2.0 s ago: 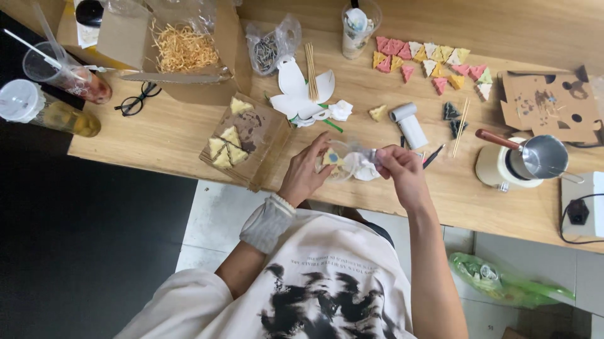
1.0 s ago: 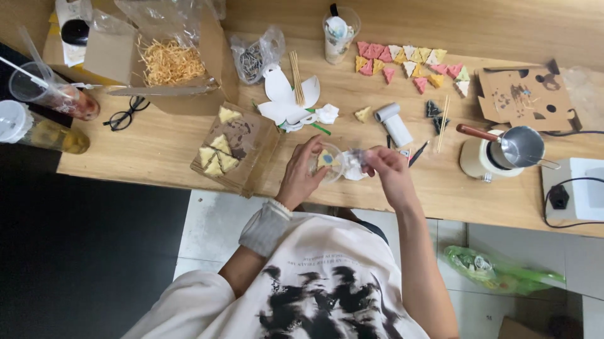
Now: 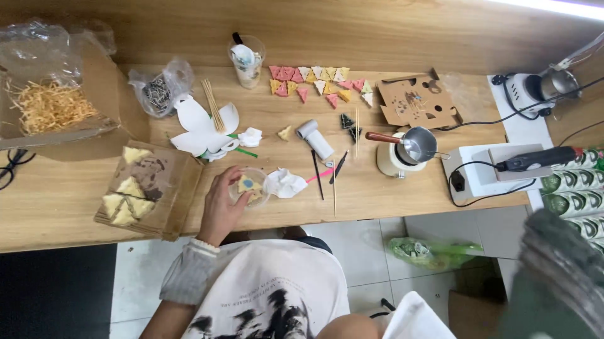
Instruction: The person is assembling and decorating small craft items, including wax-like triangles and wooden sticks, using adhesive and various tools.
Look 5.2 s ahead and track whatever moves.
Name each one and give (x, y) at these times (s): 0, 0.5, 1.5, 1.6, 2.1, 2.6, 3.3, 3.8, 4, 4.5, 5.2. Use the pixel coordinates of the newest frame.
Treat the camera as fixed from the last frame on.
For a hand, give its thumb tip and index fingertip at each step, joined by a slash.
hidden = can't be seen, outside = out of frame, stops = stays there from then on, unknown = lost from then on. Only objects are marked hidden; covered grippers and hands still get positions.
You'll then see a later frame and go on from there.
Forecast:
striped metal tool: (559, 273) hidden hidden hidden (301, 167) (264, 167) (271, 173) (280, 179) (274, 173) (339, 142) (364, 174)
pale yellow wax triangle: (248, 185) (249, 182) (248, 182) (247, 182) (246, 174) (249, 175) (252, 179) (252, 180) (253, 181) (233, 162) (224, 183)
clear triangular mold: (248, 185) (249, 182) (248, 182) (247, 182) (246, 174) (249, 175) (252, 179) (252, 180) (253, 181) (233, 162) (224, 183)
left hand: (251, 193)/(237, 165) (252, 193)/(239, 166) (252, 190)/(240, 163) (251, 189)/(239, 163) (250, 183)/(235, 157) (253, 184)/(235, 153) (255, 185)/(234, 156) (257, 187)/(235, 157) (257, 186)/(235, 156) (220, 160)/(241, 158) (213, 182)/(222, 181)
right hand: (308, 280)/(267, 290) (193, 318)/(169, 328) (310, 338)/outside (314, 325)/(286, 338) (319, 166)/(318, 178) (286, 164)/(287, 175) (289, 168)/(292, 181) (293, 169)/(297, 182) (290, 170)/(296, 184) (350, 154)/(345, 164) (342, 184)/(349, 183)

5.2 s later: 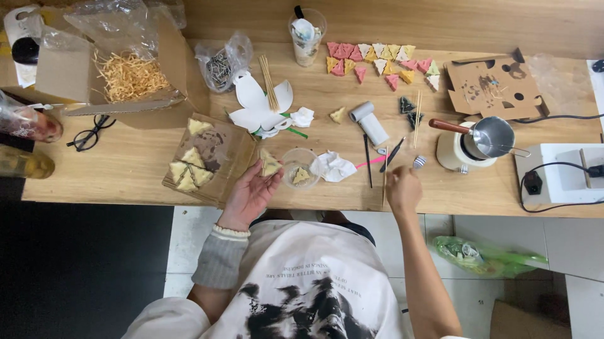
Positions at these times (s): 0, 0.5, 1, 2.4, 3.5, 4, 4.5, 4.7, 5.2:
pale yellow wax triangle: (269, 165) (279, 155) (289, 151) (298, 150) (296, 146) (301, 152) (292, 147) (293, 153) (304, 155)
clear triangular mold: (269, 165) (279, 155) (289, 151) (298, 150) (296, 146) (301, 152) (292, 147) (293, 153) (304, 155)
thin black stick tool: (368, 161) (364, 149) (325, 165) (319, 171) (328, 171) (336, 174) (365, 162) (348, 158) (348, 158)
left hand: (259, 163)/(267, 163) (267, 152)/(276, 149) (286, 140)/(294, 139) (302, 144)/(305, 137) (293, 146)/(302, 139) (302, 155)/(308, 146) (279, 146)/(289, 136) (284, 151)/(291, 140) (301, 159)/(299, 145)
right hand: (390, 173)/(397, 172) (375, 162)/(369, 152) (338, 174)/(333, 167) (334, 182)/(327, 176) (345, 176)/(336, 172) (350, 176)/(342, 170) (373, 174)/(377, 159) (334, 168)/(343, 153) (305, 166)/(311, 154)

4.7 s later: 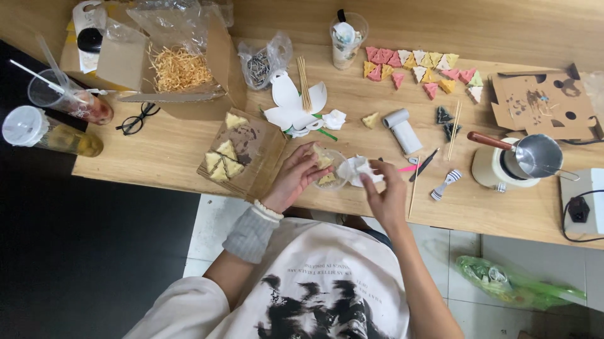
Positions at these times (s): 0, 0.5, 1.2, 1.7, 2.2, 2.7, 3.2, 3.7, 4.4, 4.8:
pale yellow wax triangle: (321, 158) (332, 161) (336, 168) (331, 154) (333, 155) (334, 155) (332, 152) (336, 158) (332, 160) (340, 153)
clear triangular mold: (321, 158) (332, 161) (336, 168) (331, 154) (333, 155) (334, 155) (332, 152) (336, 158) (332, 160) (340, 153)
left hand: (312, 156)/(320, 145) (329, 166)/(328, 151) (335, 178)/(329, 162) (330, 158)/(325, 144) (333, 164)/(325, 149) (335, 163)/(326, 150) (324, 160)/(329, 146) (331, 159)/(338, 154) (326, 157)/(333, 155) (338, 155)/(342, 148)
right hand: (362, 178)/(372, 163) (332, 173)/(340, 161) (338, 179)/(346, 169) (341, 166)/(345, 158) (340, 170)/(345, 162) (341, 170)/(348, 160) (339, 172)/(346, 161) (343, 160)/(342, 152) (341, 158)/(339, 152) (347, 153)/(347, 144)

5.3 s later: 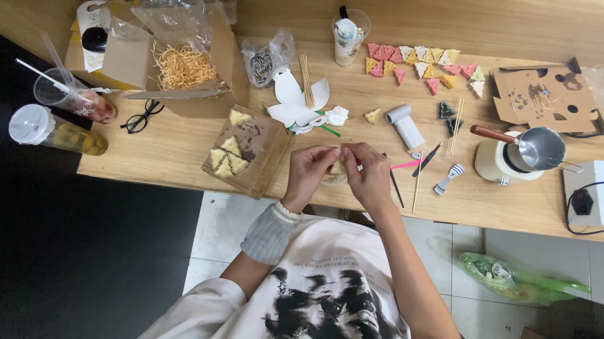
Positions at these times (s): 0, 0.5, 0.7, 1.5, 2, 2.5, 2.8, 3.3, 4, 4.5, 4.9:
pale yellow wax triangle: (338, 160) (341, 150) (340, 149) (337, 151) (335, 151) (337, 148) (338, 150) (350, 143) (347, 155) (346, 153) (353, 161)
clear triangular mold: (338, 160) (341, 150) (340, 149) (336, 151) (334, 151) (336, 149) (336, 150) (315, 150) (205, 155) hidden hidden
left hand: (336, 153)/(341, 151) (327, 148)/(326, 142) (326, 145)/(332, 143) (323, 147)/(323, 149) (328, 147)/(327, 140) (332, 147)/(337, 140) (330, 148)/(335, 140) (299, 146)/(309, 137) (193, 148)/(194, 142) (275, 143)/(281, 130) (343, 158)/(354, 149)
right hand: (346, 151)/(345, 147) (350, 153)/(348, 146) (351, 153)/(347, 146) (340, 156)/(346, 146) (338, 154)/(339, 148) (343, 152)/(345, 149) (347, 150)/(348, 149) (361, 146)/(358, 145) (359, 155)/(355, 155) (356, 155)/(355, 152) (375, 160)/(376, 155)

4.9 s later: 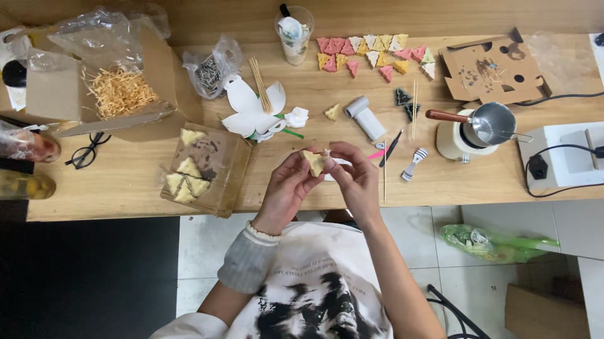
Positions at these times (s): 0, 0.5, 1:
striped metal tool: (413, 164) (419, 165) (377, 163)
left hand: (303, 161)/(313, 151) (299, 162)/(308, 153) (293, 153)/(307, 148)
right hand: (336, 159)/(337, 153) (412, 172)/(428, 173) (381, 168)/(373, 166)

